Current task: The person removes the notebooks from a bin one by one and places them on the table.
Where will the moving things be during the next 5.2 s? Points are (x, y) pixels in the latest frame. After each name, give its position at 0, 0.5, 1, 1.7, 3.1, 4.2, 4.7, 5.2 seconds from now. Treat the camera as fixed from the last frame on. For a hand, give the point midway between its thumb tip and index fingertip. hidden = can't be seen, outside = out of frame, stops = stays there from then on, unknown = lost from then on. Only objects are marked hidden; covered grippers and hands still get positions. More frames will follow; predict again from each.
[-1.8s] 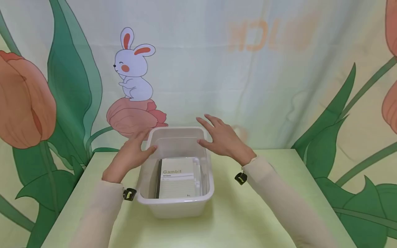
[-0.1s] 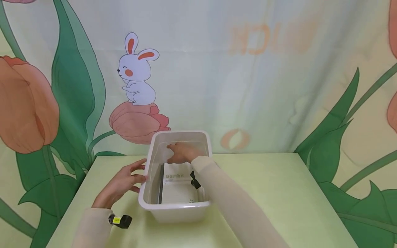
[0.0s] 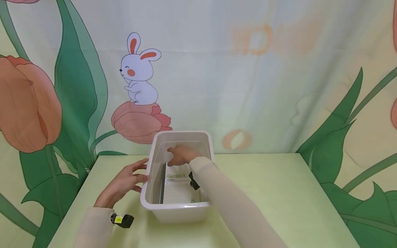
white Gambit notebook with dark spine: (180, 185) (180, 185) (179, 185) (180, 186) (179, 183) (173, 149) (221, 144) (249, 165)
right hand: (167, 154) (167, 162) (171, 166) (171, 169) (161, 155) (151, 122) (196, 114) (224, 137)

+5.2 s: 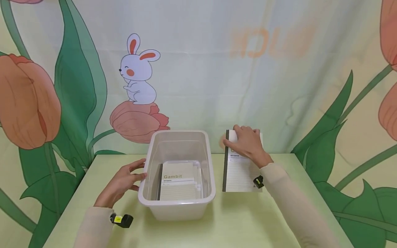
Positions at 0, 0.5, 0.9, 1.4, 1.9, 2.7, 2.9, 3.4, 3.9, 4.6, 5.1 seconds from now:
white Gambit notebook with dark spine: (243, 161) (241, 170) (238, 172) (236, 177) (244, 181) stops
right hand: (221, 137) (216, 146) (214, 149) (214, 152) (218, 144) (199, 129) (191, 130) (174, 141) (167, 153) (166, 166) (168, 169)

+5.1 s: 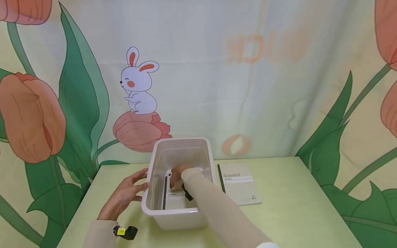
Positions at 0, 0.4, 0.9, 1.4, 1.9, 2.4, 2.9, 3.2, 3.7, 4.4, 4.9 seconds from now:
white Gambit notebook with dark spine: (180, 195) (180, 194) (180, 193) (180, 189) (183, 182) (183, 159) (233, 154) (262, 166) (274, 179) (276, 178) (272, 182)
right hand: (171, 175) (173, 178) (172, 176) (162, 166) (161, 155) (160, 131) (204, 129) (232, 142) (243, 154) stops

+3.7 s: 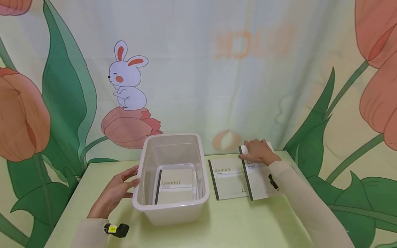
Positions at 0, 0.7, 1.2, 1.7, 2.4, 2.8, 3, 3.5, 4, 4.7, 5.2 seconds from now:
right hand: (234, 150) (237, 150) (235, 148) (231, 144) (207, 133) (187, 133) (177, 135) (163, 140) (157, 148) (159, 167) (160, 170)

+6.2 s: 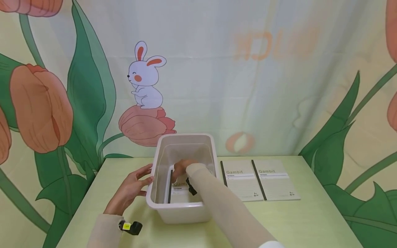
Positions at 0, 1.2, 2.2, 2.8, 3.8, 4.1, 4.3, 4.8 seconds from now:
white Gambit notebook with dark spine: (182, 190) (186, 181) (189, 163) (247, 173) (259, 222) (257, 225) (257, 227) (258, 232)
right hand: (174, 172) (163, 156) (162, 127) (210, 135) (224, 183) (222, 187) stops

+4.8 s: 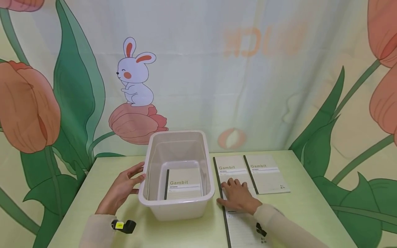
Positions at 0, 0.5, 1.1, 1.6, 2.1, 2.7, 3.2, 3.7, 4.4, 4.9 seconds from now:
white Gambit notebook with dark spine: (183, 187) (183, 187) (183, 187) (183, 187) (183, 187) (183, 187) (178, 189) (177, 188) (175, 186) (179, 173)
right hand: (213, 185) (216, 163) (197, 142) (169, 141) (164, 153) (165, 165) (170, 172) (168, 170) (162, 165) (158, 148)

